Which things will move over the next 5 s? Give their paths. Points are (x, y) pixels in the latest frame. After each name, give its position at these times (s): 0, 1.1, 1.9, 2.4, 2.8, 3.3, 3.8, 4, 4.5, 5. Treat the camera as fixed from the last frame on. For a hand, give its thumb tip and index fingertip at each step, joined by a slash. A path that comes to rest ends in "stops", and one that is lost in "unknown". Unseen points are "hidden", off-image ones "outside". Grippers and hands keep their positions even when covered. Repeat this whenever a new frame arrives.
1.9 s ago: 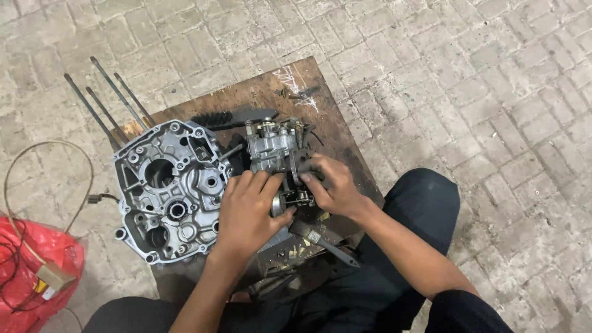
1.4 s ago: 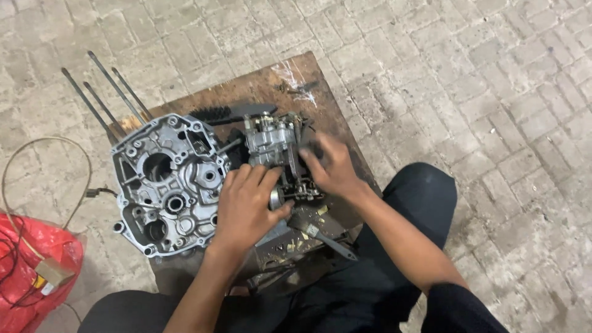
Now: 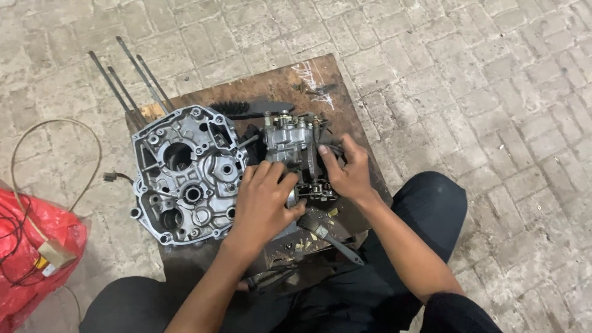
silver metal carburetor: (294, 156) (305, 159) stops
folded dark sandpaper strip: (333, 147) (352, 163) (351, 165) (354, 153) (353, 152) (349, 142) (348, 158) (351, 141) (352, 151) (350, 166)
left hand: (305, 203)/(295, 181) (327, 198)/(312, 194) (328, 200)/(315, 194) (327, 200)/(315, 193) (328, 199)/(315, 194) (327, 199)/(315, 196) (327, 201)/(316, 195) (327, 200)/(317, 195) (324, 201)/(315, 195) (323, 204)/(317, 194)
right hand: (324, 144)/(323, 146) (339, 166)/(341, 166) (339, 171)/(342, 166) (340, 163)/(349, 160) (339, 162)/(345, 160) (338, 154)/(346, 155) (339, 171)/(347, 170) (340, 153)/(347, 153) (338, 161)/(348, 157) (338, 177)/(345, 173)

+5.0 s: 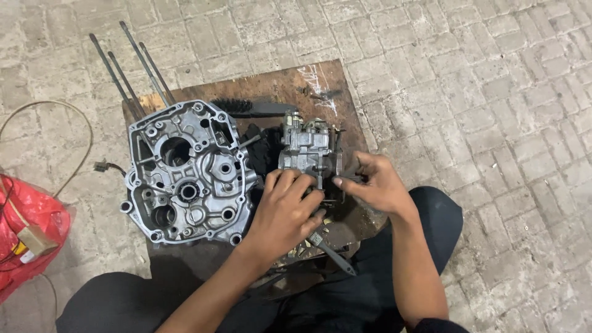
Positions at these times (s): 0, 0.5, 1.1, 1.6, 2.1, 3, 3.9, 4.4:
folded dark sandpaper strip: (351, 174) (349, 168) (350, 146) (350, 155) (350, 177) (352, 161) (350, 151) (348, 163)
right hand: (338, 184)/(345, 181) (335, 180)/(344, 176) (335, 155)/(344, 153) (337, 166)/(349, 162) (338, 185)/(347, 183) (341, 171)/(348, 169) (339, 161)/(348, 160) (335, 172)/(347, 169)

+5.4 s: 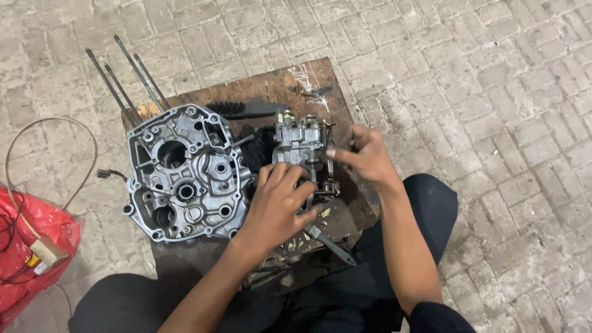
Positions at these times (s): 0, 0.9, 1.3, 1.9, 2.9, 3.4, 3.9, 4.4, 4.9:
folded dark sandpaper strip: (342, 142) (359, 147) (352, 173) (328, 196) (319, 212) (303, 219) (321, 187) (319, 196) (322, 187)
left hand: (318, 207)/(311, 194) (305, 209)/(304, 173) (302, 211)/(298, 166) (306, 208)/(293, 158) (309, 231)/(312, 204) (291, 216)/(292, 215) (306, 179)/(315, 180) (298, 191)/(316, 190) (299, 170)/(308, 165)
right hand: (330, 153)/(338, 150) (348, 155)/(353, 149) (342, 183)/(347, 168) (323, 195)/(321, 192) (322, 222)/(326, 211) (309, 225)/(306, 225) (330, 195)/(325, 209) (325, 206)/(327, 200) (316, 195)/(319, 192)

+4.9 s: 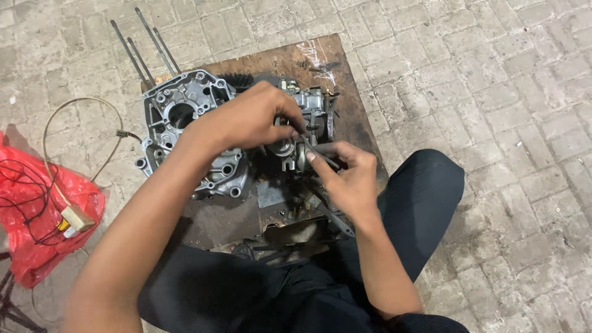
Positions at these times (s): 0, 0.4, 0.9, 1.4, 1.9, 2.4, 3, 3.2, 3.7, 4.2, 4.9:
folded dark sandpaper strip: (315, 151) (298, 154) (293, 154) (292, 155) (290, 157) (293, 162) (292, 160) (292, 152) (294, 161) (294, 161) (296, 157)
left hand: (294, 133)/(303, 130) (286, 133)/(295, 130) (284, 136)/(286, 132) (286, 136)/(286, 133) (283, 136)/(276, 125) (278, 140)/(285, 143) (287, 144)/(291, 143) (283, 140)/(288, 136) (283, 136)/(288, 133) (269, 140)/(276, 117) (290, 176)/(287, 134)
right hand: (310, 158)/(313, 156) (296, 159)/(296, 160) (295, 170)/(290, 162) (292, 169)/(291, 165) (290, 165)/(288, 167) (298, 170)/(296, 167) (297, 173)/(296, 165) (294, 155)/(297, 152) (298, 147)/(299, 144) (298, 142)/(290, 132) (302, 143)/(293, 133)

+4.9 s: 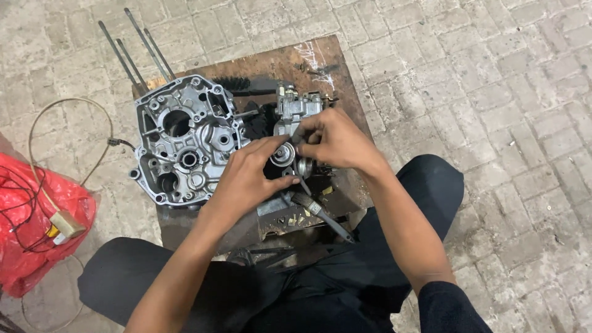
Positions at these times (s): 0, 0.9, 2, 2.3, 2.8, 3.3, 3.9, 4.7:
folded dark sandpaper strip: (297, 163) (312, 127) (296, 140) (292, 135) (297, 133) (301, 143) (297, 147) (296, 143)
left hand: (291, 183)/(288, 139) (291, 183)/(286, 140) (294, 185)/(288, 143) (294, 186)/(287, 145) (295, 186)/(288, 146) (294, 187)/(289, 148) (295, 176)/(287, 152) (291, 167)/(288, 147)
right hand: (304, 149)/(294, 138) (321, 128)/(322, 122) (308, 154)/(298, 145) (303, 152)/(292, 143) (304, 142)/(292, 134) (316, 154)/(296, 147) (308, 159)/(292, 149) (303, 155)/(296, 152)

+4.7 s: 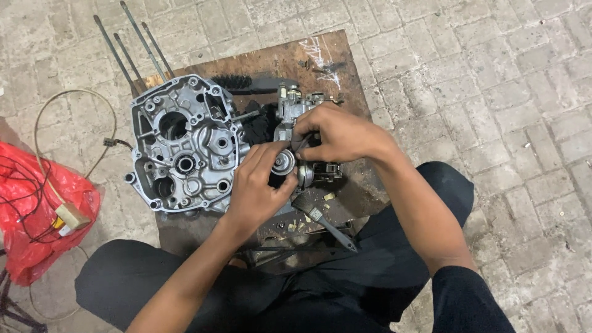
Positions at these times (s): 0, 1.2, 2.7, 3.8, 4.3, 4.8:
folded dark sandpaper strip: (298, 141) (299, 137) (354, 146) (321, 174) (317, 180) (353, 193)
left hand: (291, 167)/(289, 146) (293, 168)/(289, 143) (306, 197)/(294, 142) (300, 195)/(293, 143) (301, 196)/(292, 142) (289, 190)/(294, 142)
right hand: (305, 154)/(298, 150) (302, 147)/(291, 139) (337, 150)/(347, 151) (324, 175)/(314, 169) (315, 176)/(306, 174) (346, 189)/(344, 192)

